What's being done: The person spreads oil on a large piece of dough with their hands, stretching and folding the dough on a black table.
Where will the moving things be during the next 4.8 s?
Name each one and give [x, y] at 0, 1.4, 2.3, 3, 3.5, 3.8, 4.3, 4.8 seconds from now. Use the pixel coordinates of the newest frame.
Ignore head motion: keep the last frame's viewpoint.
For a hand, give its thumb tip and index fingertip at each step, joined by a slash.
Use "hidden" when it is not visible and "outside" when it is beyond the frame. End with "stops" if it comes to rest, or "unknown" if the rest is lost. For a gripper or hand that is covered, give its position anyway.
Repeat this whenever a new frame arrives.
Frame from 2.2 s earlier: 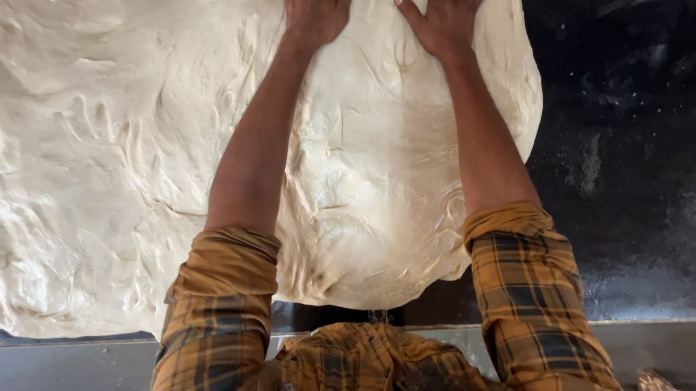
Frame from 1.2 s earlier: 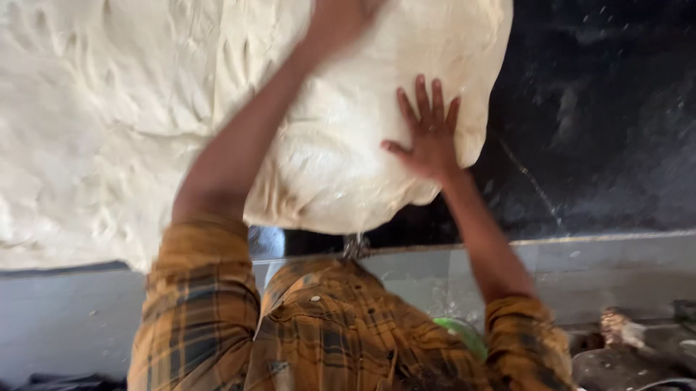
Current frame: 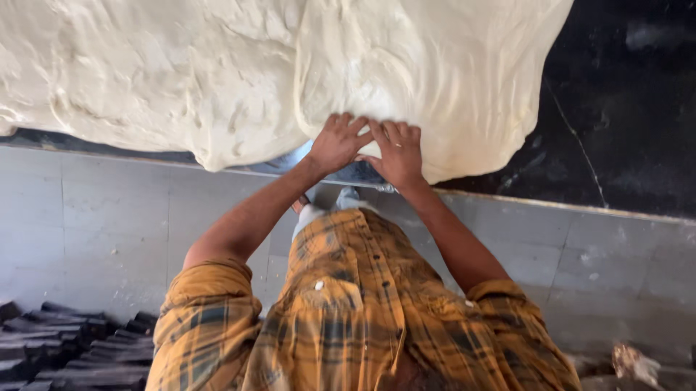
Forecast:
large sheet of dough: [304, 76] [272, 50] [294, 50] [311, 55] [276, 79] [268, 88] [236, 95] [235, 81]
left hand: [364, 161]/[376, 133] [324, 141]/[309, 118] [290, 45]/[245, 14] [301, 70]/[290, 62] [271, 171]/[260, 128] [273, 144]/[283, 112] [307, 110]/[271, 74] [318, 81]/[307, 77]
right hand: [364, 165]/[371, 128] [304, 40]/outside [308, 22]/outside [265, 40]/[274, 20] [282, 156]/[280, 104] [267, 203]/[282, 140] [276, 183]/[285, 135] [345, 187]/[371, 157]

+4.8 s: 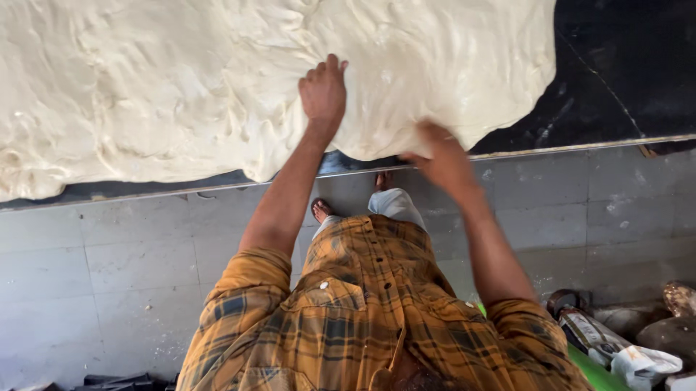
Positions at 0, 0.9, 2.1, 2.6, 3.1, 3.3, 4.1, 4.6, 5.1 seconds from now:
large sheet of dough: [272, 81] [371, 51] outside [366, 10] [282, 92] stops
large lump of dough: hidden hidden hidden hidden outside outside outside [678, 17] outside
left hand: [344, 67]/[332, 66] [499, 111]/[490, 71] outside outside outside [543, 1]/outside [602, 43]/[626, 6] [568, 131]/[580, 92] [583, 142]/[580, 87]
right hand: [400, 157]/[416, 124] [501, 116]/[519, 82] outside outside outside [543, 59]/[560, 18] [623, 44]/[639, 20] [599, 133]/[613, 110] [592, 96]/[614, 55]

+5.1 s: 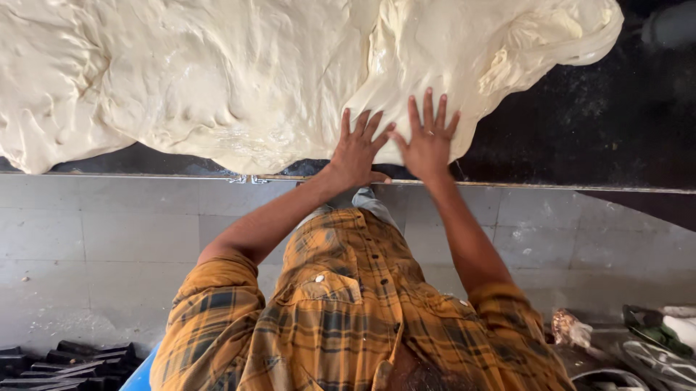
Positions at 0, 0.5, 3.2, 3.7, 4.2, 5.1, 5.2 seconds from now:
large lump of dough: [462, 60] [483, 20] outside [442, 28] [440, 9] outside outside
left hand: [388, 182]/[390, 125] [422, 79]/[415, 60] unknown
right hand: [395, 136]/[418, 98] [435, 120]/[428, 84] outside outside unknown

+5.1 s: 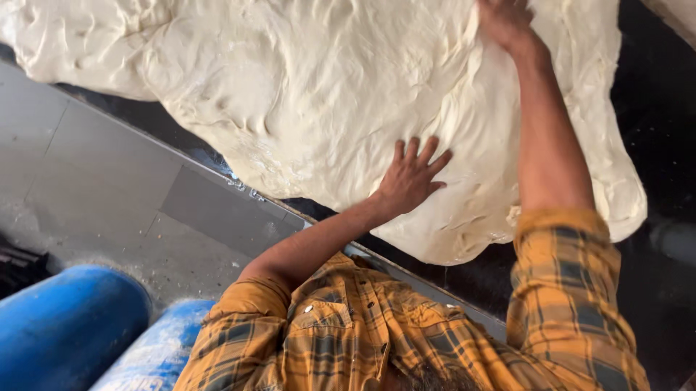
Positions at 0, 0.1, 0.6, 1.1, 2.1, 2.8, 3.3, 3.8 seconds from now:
large lump of dough: [511, 136] [515, 134] [518, 154] [516, 197] [506, 217] [502, 205] [492, 178] [492, 165]
left hand: [442, 190]/[449, 154] [437, 189]/[444, 154] [419, 210]/[421, 167] [430, 225]/[438, 178] [465, 305]/[486, 276] [513, 336]/[510, 293] [547, 250]/[573, 232] [556, 243]/[579, 219]
right hand: outside [452, 52]/[479, 17] [408, 56]/[440, 51] [493, 228]/[522, 225] [459, 320]/[491, 295] [614, 251]/[634, 242] [638, 141]/[661, 128] unknown

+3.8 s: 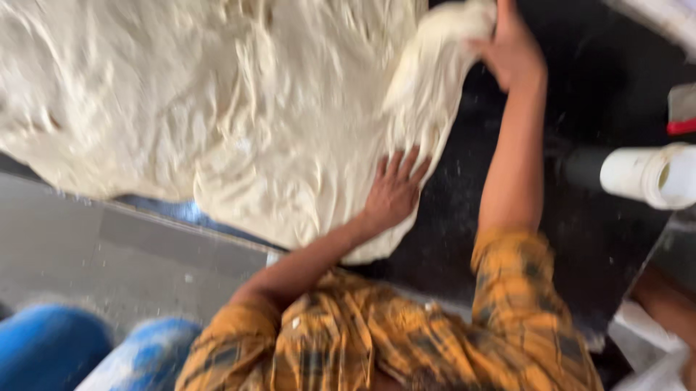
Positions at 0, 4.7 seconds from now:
large lump of dough: [326, 119] [347, 126]
left hand: [417, 190]/[428, 159] [409, 214]/[419, 173]

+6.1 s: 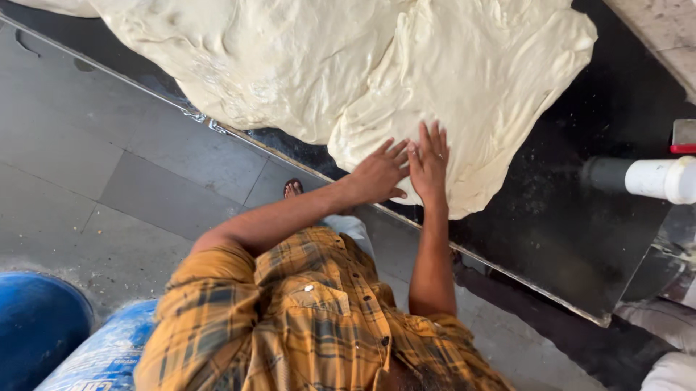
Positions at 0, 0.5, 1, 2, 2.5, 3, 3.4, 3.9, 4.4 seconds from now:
large sheet of dough: [272, 54] [272, 54] [272, 54] outside [289, 5] [335, 7] [387, 72] stops
large lump of dough: [462, 92] [458, 118] [460, 106] [464, 88] [444, 107] stops
small lump of dough: hidden hidden [570, 184] [570, 184] [570, 184] [570, 184] [570, 184] [586, 172] [558, 183]
left hand: [406, 201]/[418, 160] [356, 161]/[374, 118] [331, 156]/[348, 88] [351, 112]/[345, 97] [390, 46]/outside [401, 45]/outside [508, 256]/[553, 227] [568, 214]/[583, 199] [497, 268]/[512, 220]
right hand: [410, 151]/[424, 126] [340, 165]/[380, 131] [373, 101]/[407, 83] [351, 26]/[396, 4] [396, 156]/[419, 130] [451, 258]/[469, 250] [526, 274]/[575, 262] [561, 222]/[572, 213] [486, 263]/[508, 231]

